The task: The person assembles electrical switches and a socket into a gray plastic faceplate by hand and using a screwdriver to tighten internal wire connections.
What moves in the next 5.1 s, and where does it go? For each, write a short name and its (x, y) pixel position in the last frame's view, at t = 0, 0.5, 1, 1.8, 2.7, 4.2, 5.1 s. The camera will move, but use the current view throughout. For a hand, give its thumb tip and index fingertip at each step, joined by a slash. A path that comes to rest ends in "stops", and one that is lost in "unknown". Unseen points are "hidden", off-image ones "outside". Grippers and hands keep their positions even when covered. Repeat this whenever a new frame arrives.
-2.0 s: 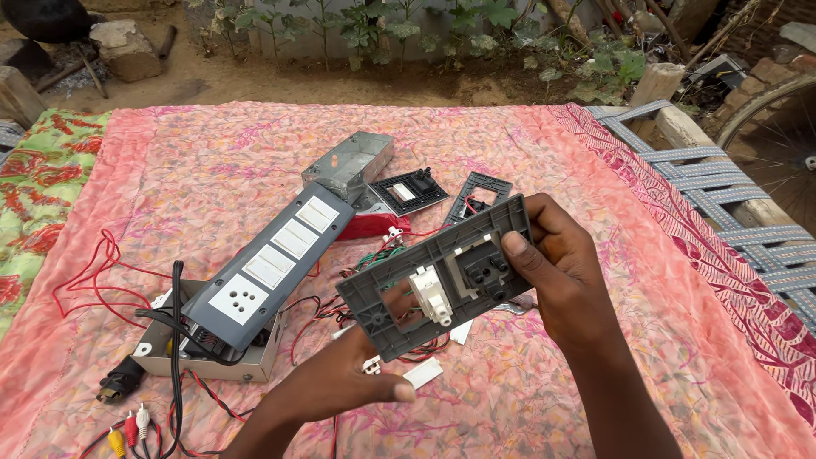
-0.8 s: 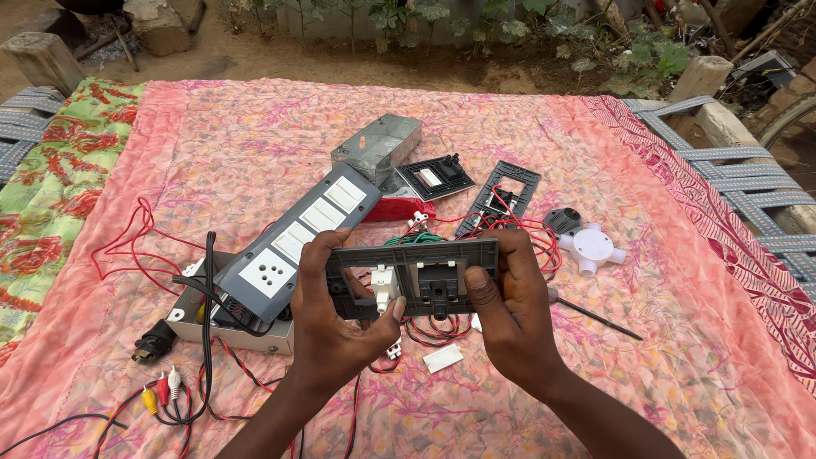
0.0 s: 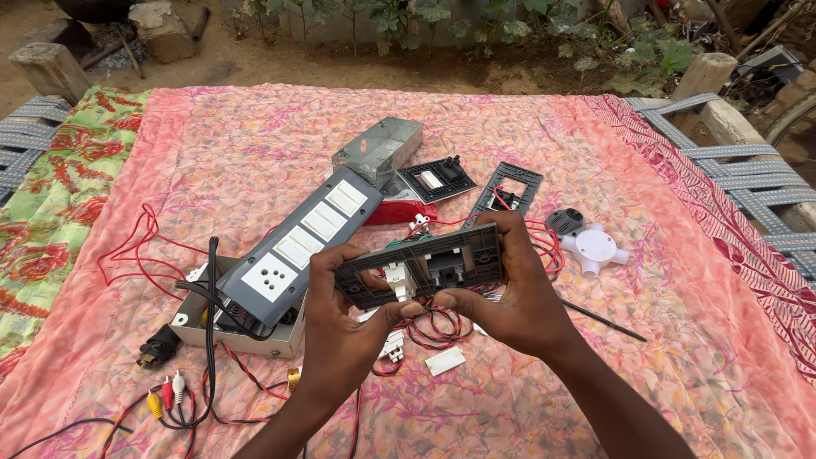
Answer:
gray plastic faceplate: (421, 268) (420, 268) (420, 266) (421, 269) (456, 326) (446, 358) (446, 359)
black and white socket module: (445, 268) (443, 268) (442, 261) (442, 266) (477, 328) (466, 352) (461, 347)
white switch module: (398, 279) (398, 276) (401, 274) (404, 275) (442, 324) (435, 358) (432, 358)
screwdriver with translucent handle: (588, 312) (588, 312) (588, 312) (588, 312) (567, 305) (492, 309) (510, 293)
left hand: (416, 307)/(364, 258) (419, 305)/(368, 241) (420, 292)/(370, 244) (422, 296)/(378, 248) (428, 299)/(432, 296) (395, 374)/(420, 340) (400, 395)/(428, 333)
right hand: (443, 300)/(472, 231) (439, 301)/(464, 229) (446, 282)/(451, 230) (448, 264)/(447, 238) (524, 283)/(524, 263) (526, 240)/(527, 280) (485, 294)/(488, 301)

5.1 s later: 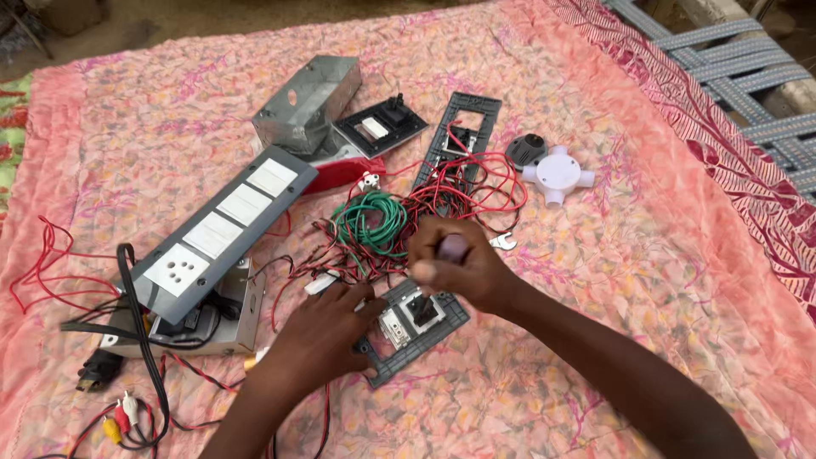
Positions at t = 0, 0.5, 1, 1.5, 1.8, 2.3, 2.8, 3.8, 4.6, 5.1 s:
gray plastic faceplate: (408, 326) (409, 323) (385, 236) (390, 247) (394, 249) (387, 237) (391, 244) (449, 328) (445, 330) (447, 294)
black and white socket module: (422, 311) (429, 307) (398, 213) (407, 227) (409, 233) (401, 220) (405, 228) (466, 310) (462, 312) (471, 272)
white switch module: (393, 328) (401, 323) (381, 244) (384, 253) (386, 255) (381, 247) (378, 267) (382, 271) (392, 297) (385, 324)
screwdriver with translucent handle: (445, 261) (396, 222) (486, 238) (437, 273) (534, 179) (542, 203) (523, 164) (466, 212) (463, 214) (507, 173)
left hand: (364, 371)/(385, 303) (356, 353)/(374, 300) (353, 264)/(371, 269) (348, 265)/(358, 269) (349, 263)/(349, 272) (343, 260)/(349, 252) (345, 258)/(354, 248) (367, 285)/(380, 252) (391, 310)/(395, 283) (399, 297)/(419, 286)
right hand: (416, 268)/(429, 270) (405, 259)/(415, 268) (483, 271)/(469, 288) (460, 255)/(467, 265) (488, 233)/(485, 255) (471, 244)/(465, 248) (515, 192)/(515, 215) (461, 242)/(467, 251) (456, 244)/(466, 253) (484, 206)/(490, 220)

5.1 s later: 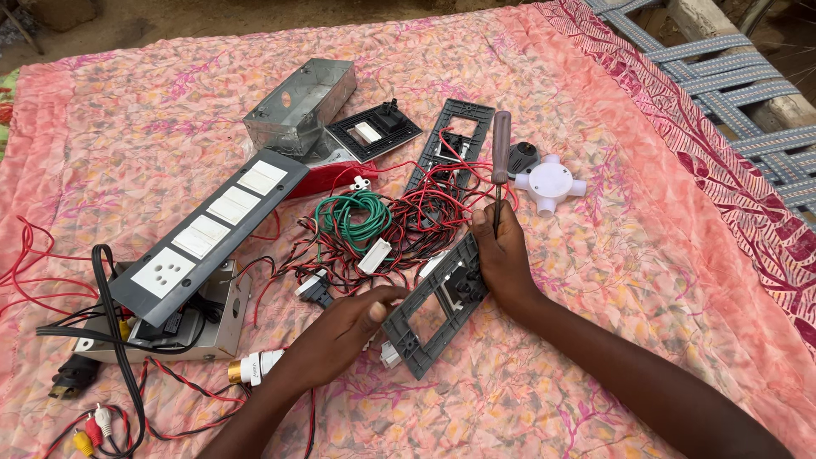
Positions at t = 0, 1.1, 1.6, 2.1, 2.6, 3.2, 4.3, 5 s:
gray plastic faceplate: (437, 305) (380, 245) (383, 264) (378, 248) (374, 246) (468, 376) (456, 383) (421, 326)
black and white socket module: (462, 283) (390, 227) (393, 245) (386, 225) (371, 255) (371, 255) (388, 243) (404, 246)
screwdriver with translucent handle: (498, 182) (498, 187) (438, 251) (472, 206) (615, 238) (510, 232) (494, 232) (494, 232)
left hand: (387, 308)/(409, 297) (354, 275)/(353, 261) (361, 283)/(363, 263) (355, 274)/(357, 257) (352, 275)/(356, 259) (430, 387)/(443, 355) (426, 396)/(428, 372) (392, 339)/(407, 279)
right hand: (476, 215)/(482, 230) (506, 207)/(493, 218) (474, 260)/(478, 266) (501, 238)/(498, 253) (565, 255)/(543, 258) (543, 252)/(557, 260) (406, 227)/(396, 219) (408, 224)/(392, 209)

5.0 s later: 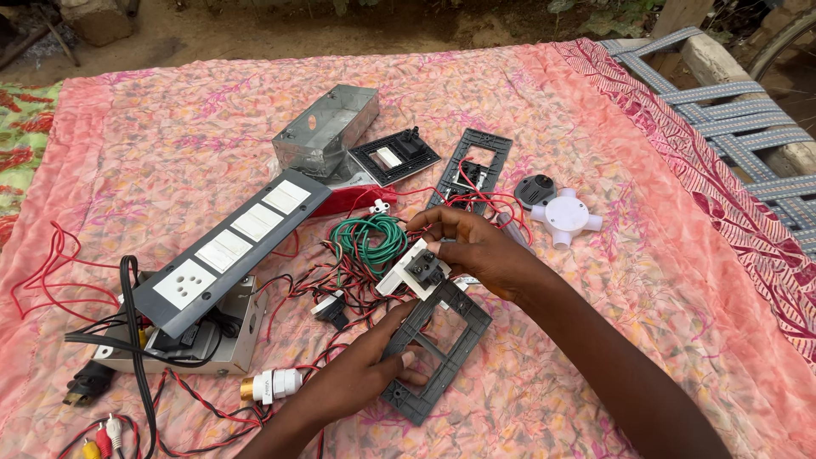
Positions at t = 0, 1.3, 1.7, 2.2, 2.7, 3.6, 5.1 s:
gray plastic faceplate: (432, 351) (396, 301) (383, 289) (380, 289) (383, 289) (388, 291) (391, 271)
black and white socket module: (421, 269) (401, 282) (390, 280) (387, 266) (388, 273) (397, 270) (506, 199)
left hand: (402, 362)/(421, 302) (386, 304)/(383, 280) (375, 299)/(371, 274) (369, 295)/(367, 268) (373, 298)/(371, 268) (366, 294)/(377, 269) (357, 284)/(352, 277)
right hand: (426, 248)/(410, 231) (412, 264)/(411, 259) (397, 315)/(390, 265) (404, 288)/(384, 249) (401, 288)/(384, 258) (398, 281)/(397, 252) (505, 214)/(503, 193)

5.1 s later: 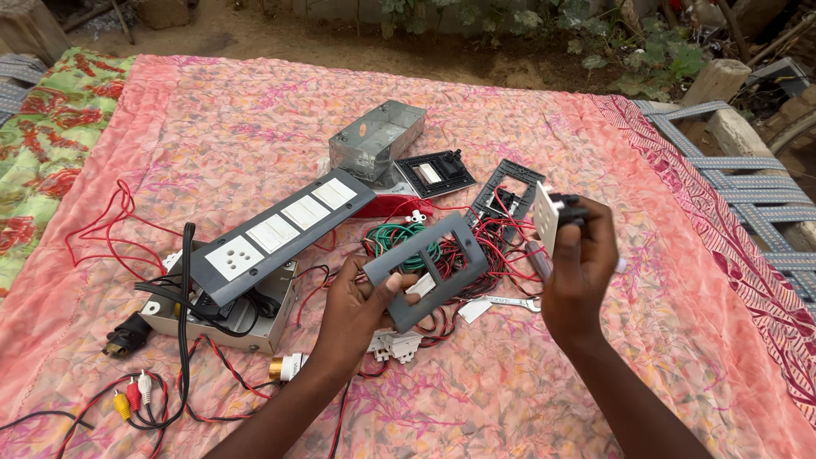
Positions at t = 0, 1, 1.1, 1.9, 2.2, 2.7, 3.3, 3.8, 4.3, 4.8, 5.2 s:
gray plastic faceplate: (427, 270) (447, 257) (444, 258) (446, 259) (441, 258) (437, 265) (443, 271) (442, 264) (423, 256) (440, 266) (426, 273)
black and white socket module: (555, 217) (436, 280) (434, 279) (438, 281) (437, 281) (438, 285) (438, 285) (434, 277) (415, 274) (429, 289) (416, 295)
left hand: (394, 277)/(388, 270) (405, 288)/(411, 250) (402, 286)/(406, 249) (404, 288)/(409, 254) (406, 290)/(409, 254) (411, 295)/(415, 257) (403, 285)/(410, 257) (404, 290)/(409, 258) (398, 289)/(395, 260) (417, 313)/(406, 273) (422, 313)/(391, 282)
right hand: (552, 230)/(548, 211) (432, 297)/(456, 277) (432, 296)/(456, 275) (434, 299)/(457, 275) (433, 300)/(455, 276) (440, 300)/(453, 271) (435, 303)/(455, 280) (431, 301)/(455, 281) (449, 281)/(470, 229) (437, 320)/(505, 188) (431, 333)/(496, 194)

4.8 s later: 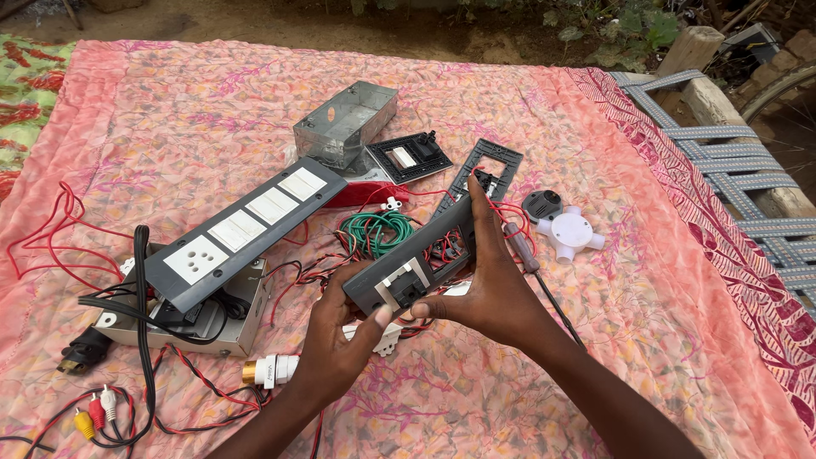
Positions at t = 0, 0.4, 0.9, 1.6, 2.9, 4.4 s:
gray plastic faceplate: (414, 261) (400, 269) (385, 253) (411, 325) (378, 321) (374, 331)
black and white socket module: (404, 286) (391, 292) (382, 273) (449, 241) (393, 308) (402, 312)
left hand: (393, 310)/(380, 269) (398, 311)/(365, 280) (377, 282)/(356, 264) (368, 313)/(404, 279) (372, 294)/(365, 305) (366, 301)/(350, 320)
right hand: (413, 318)/(478, 177) (408, 331)/(469, 183) (388, 302)/(431, 209) (451, 264)/(458, 218) (414, 320)/(409, 295) (433, 319)/(415, 290)

